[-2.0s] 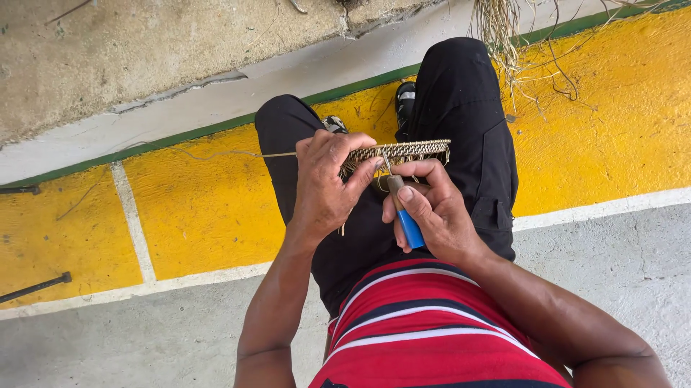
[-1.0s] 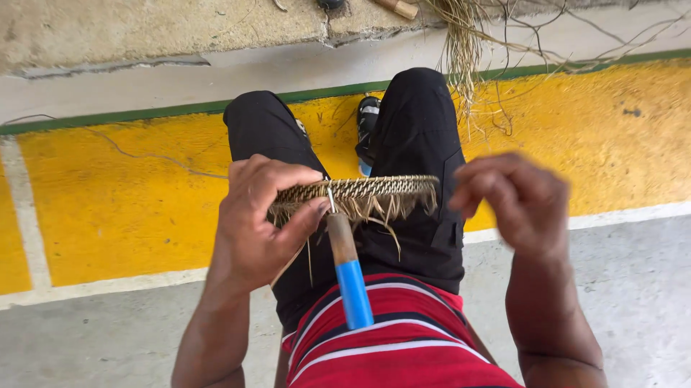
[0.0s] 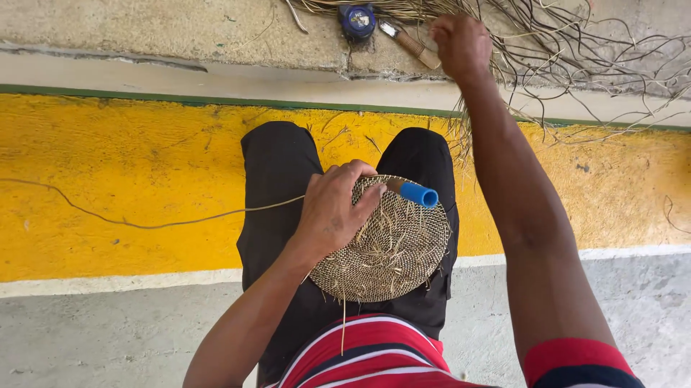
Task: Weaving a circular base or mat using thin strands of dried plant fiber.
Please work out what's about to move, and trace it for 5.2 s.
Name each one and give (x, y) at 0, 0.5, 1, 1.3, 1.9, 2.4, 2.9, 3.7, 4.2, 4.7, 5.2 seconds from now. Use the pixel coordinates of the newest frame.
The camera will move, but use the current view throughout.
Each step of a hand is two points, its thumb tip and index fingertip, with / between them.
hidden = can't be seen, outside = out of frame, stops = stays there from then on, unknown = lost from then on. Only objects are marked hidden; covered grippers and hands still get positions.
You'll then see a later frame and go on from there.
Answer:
round woven fiber mat: (378, 238) (367, 236) (378, 257) (372, 243) (385, 230) stops
blue-handled awl: (412, 192) (389, 146) (407, 160) (394, 146) (409, 139) stops
small wooden-handled knife: (411, 45) (411, 45) (411, 45) (411, 45) (411, 45) (421, 39) (446, 136) (486, 287) (535, 207) (450, 202) (449, 219)
thin pale fiber strand: hidden hidden (391, 121) (349, 128) (342, 158) (296, 158) (302, 151) (387, 191) (359, 328) outside outside
left hand: (383, 189)/(373, 173) (365, 171)/(352, 162) (412, 187)/(407, 175) (378, 166)/(378, 167) (186, 133)/(208, 142) (301, 160)/(310, 159) (313, 157)/(332, 161) (285, 65)/(302, 68) (359, 149)/(369, 144) (410, 217)/(415, 229) (417, 235)/(417, 255)
right hand: (437, 30)/(434, 35) outside/(614, 0) (414, 191)/(408, 197) (404, 199)/(399, 206) (530, 171)/(537, 178) (447, 64)/(446, 60) (462, 48)/(466, 42) (459, 290)/(471, 294) (534, 205)/(485, 199) (449, 201)/(434, 178) (443, 220)/(446, 197)

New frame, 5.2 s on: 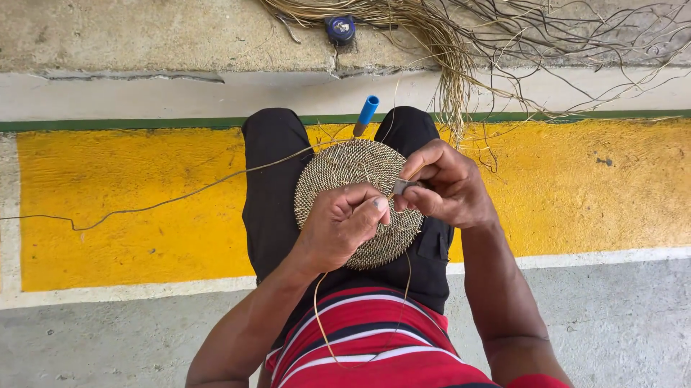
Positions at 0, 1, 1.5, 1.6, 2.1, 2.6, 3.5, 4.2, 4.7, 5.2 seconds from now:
small wooden-handled knife: (408, 188) (389, 173) (399, 167) (401, 168) (429, 157) (403, 178) hidden (397, 37) stops
thin pale fiber strand: (337, 360) (350, 341) (352, 341) (353, 342) (355, 328) (351, 335) (321, 345) (314, 322) (337, 247) hidden
left hand: (381, 203)/(385, 223) (371, 188)/(367, 185) (369, 192)/(364, 184) (368, 192)/(364, 184) (339, 178)/(335, 176) (376, 200)/(369, 206) (354, 211)/(351, 225) (346, 169)/(346, 167) (286, 75)/(287, 80) (338, 129)/(335, 135)
right hand: (409, 194)/(409, 173) (388, 180)/(382, 162) (394, 172)/(390, 161) (396, 172)/(389, 160) (428, 166)/(416, 152) (396, 183)/(389, 177) (408, 167)/(397, 163) (382, 80)/(393, 105) (588, 173)/(574, 171) (623, 143)/(616, 146)

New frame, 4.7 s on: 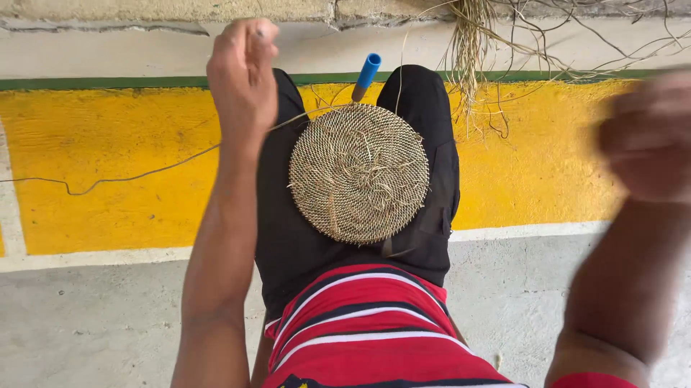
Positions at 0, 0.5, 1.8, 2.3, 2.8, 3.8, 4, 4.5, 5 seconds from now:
round woven fiber mat: (358, 174) (361, 166) (350, 128) (351, 153) (348, 152) (352, 164) stops
blue-handled awl: (366, 78) (366, 78) (373, 238) (393, 230) stops
thin pale fiber strand: (335, 228) hidden (365, 212) (531, 175) (449, 278) (454, 293) (489, 239) (394, 110) (392, 107)
left hand: (273, 34)/(275, 40) (338, 96)/(334, 101) (382, 105)/(369, 97) (368, 140)/(373, 116) (366, 144)/(366, 120) (371, 167)/(367, 145) (371, 175)/(366, 151) (373, 162)/(368, 153) (378, 161)/(377, 157)
right hand: (618, 148)/(603, 145) (663, 110)/(654, 115) (384, 238)/(384, 232) (397, 151)/(410, 152) (380, 157)/(391, 148) (381, 167)/(390, 158) (393, 173)/(395, 153) (421, 42)/(414, 47) outside/(422, 8)

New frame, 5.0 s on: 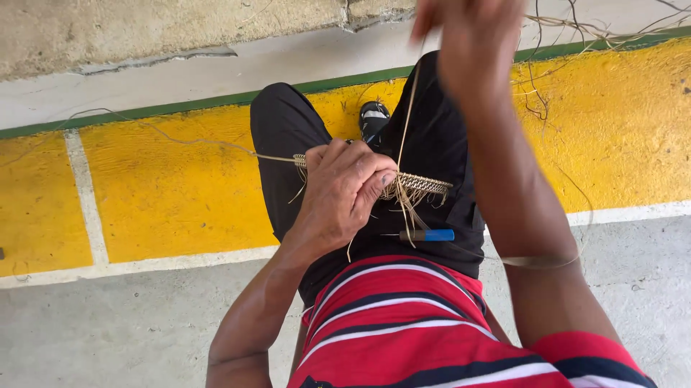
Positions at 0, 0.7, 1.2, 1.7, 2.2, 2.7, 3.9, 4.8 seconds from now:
round woven fiber mat: (374, 178) (375, 174) (378, 175) (387, 174) (383, 175) (379, 168) (373, 176) (363, 171)
thin pale fiber strand: (408, 119) (393, 120) (391, 114) (489, 233) (448, 121) (460, 93) (556, 176) (534, 113)
left hand: (394, 176)/(394, 172) (387, 167)/(389, 159) (388, 167)/(390, 159) (385, 165)/(387, 159) (377, 144)/(379, 139) (372, 133)/(372, 129) (386, 148)/(393, 141) (386, 145)/(385, 137)
right hand: outside/(430, 17) outside/(391, 24) outside/(381, 17) (442, 8)/(423, 42) (629, 94)/(605, 106) (674, 74)/(669, 62) (564, 105)/(543, 97) unknown

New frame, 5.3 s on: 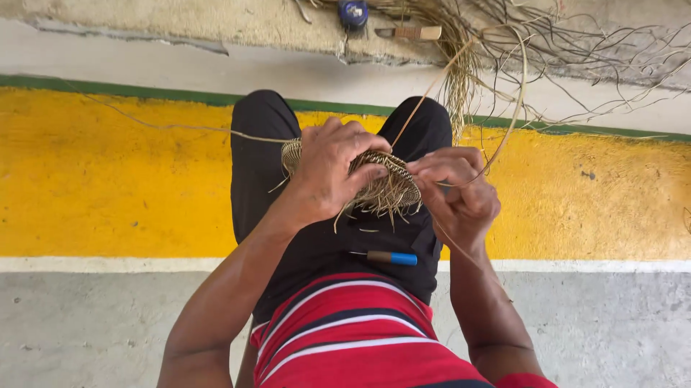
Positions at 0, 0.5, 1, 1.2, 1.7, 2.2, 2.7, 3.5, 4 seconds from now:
round woven fiber mat: (356, 172) (353, 175) (363, 198) (372, 196) (371, 202) (365, 204) (365, 194) (371, 182) (375, 186)
thin pale fiber strand: (518, 108) (490, 164) (389, 265) (379, 270) (345, 249) (377, 284) (355, 248) (364, 126) (347, 129)
left hand: (385, 177)/(387, 152) (385, 174)/(395, 144) (380, 217)/(395, 187) (377, 224)/(397, 192) (370, 222)/(392, 194) (368, 229)/(393, 205) (363, 218)/(385, 192) (373, 202)/(389, 179) (378, 204)/(391, 184)
right hand: (411, 177)/(422, 176) (391, 173)/(397, 165) (392, 200)/(379, 190) (403, 137)/(402, 138) (388, 175)/(377, 166) (385, 209)/(373, 206) (374, 172)/(370, 172) (381, 77)/(374, 106) (355, 42)/(364, 64)

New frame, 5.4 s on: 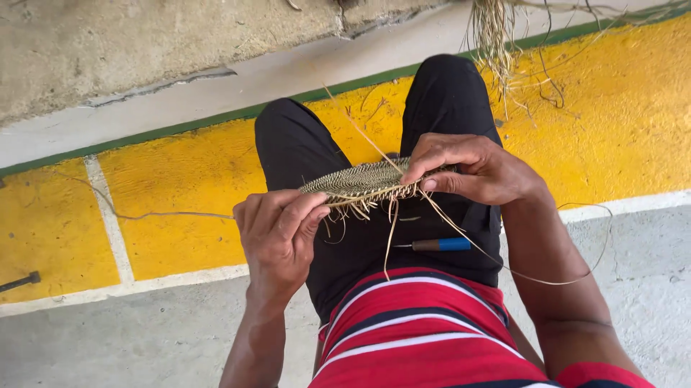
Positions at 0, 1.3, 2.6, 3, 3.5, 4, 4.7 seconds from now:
round woven fiber mat: (373, 183) (356, 183) (366, 180) (358, 178) (353, 181) (354, 180) (359, 160)
thin pale fiber strand: (437, 210) (433, 210) (439, 220) (443, 206) (437, 201) (435, 203) (431, 189)
left hand: (328, 211)/(325, 194) (351, 223)/(335, 210) (337, 223)/(331, 209) (340, 193)/(328, 190) (326, 190)/(339, 171) (326, 185)/(341, 167) (367, 155)/(374, 137)
right hand: (427, 191)/(410, 183) (426, 196)/(401, 188) (432, 211)/(404, 194) (436, 191)/(400, 183) (434, 185)/(391, 175) (427, 186)/(380, 174) (405, 152)/(382, 100)

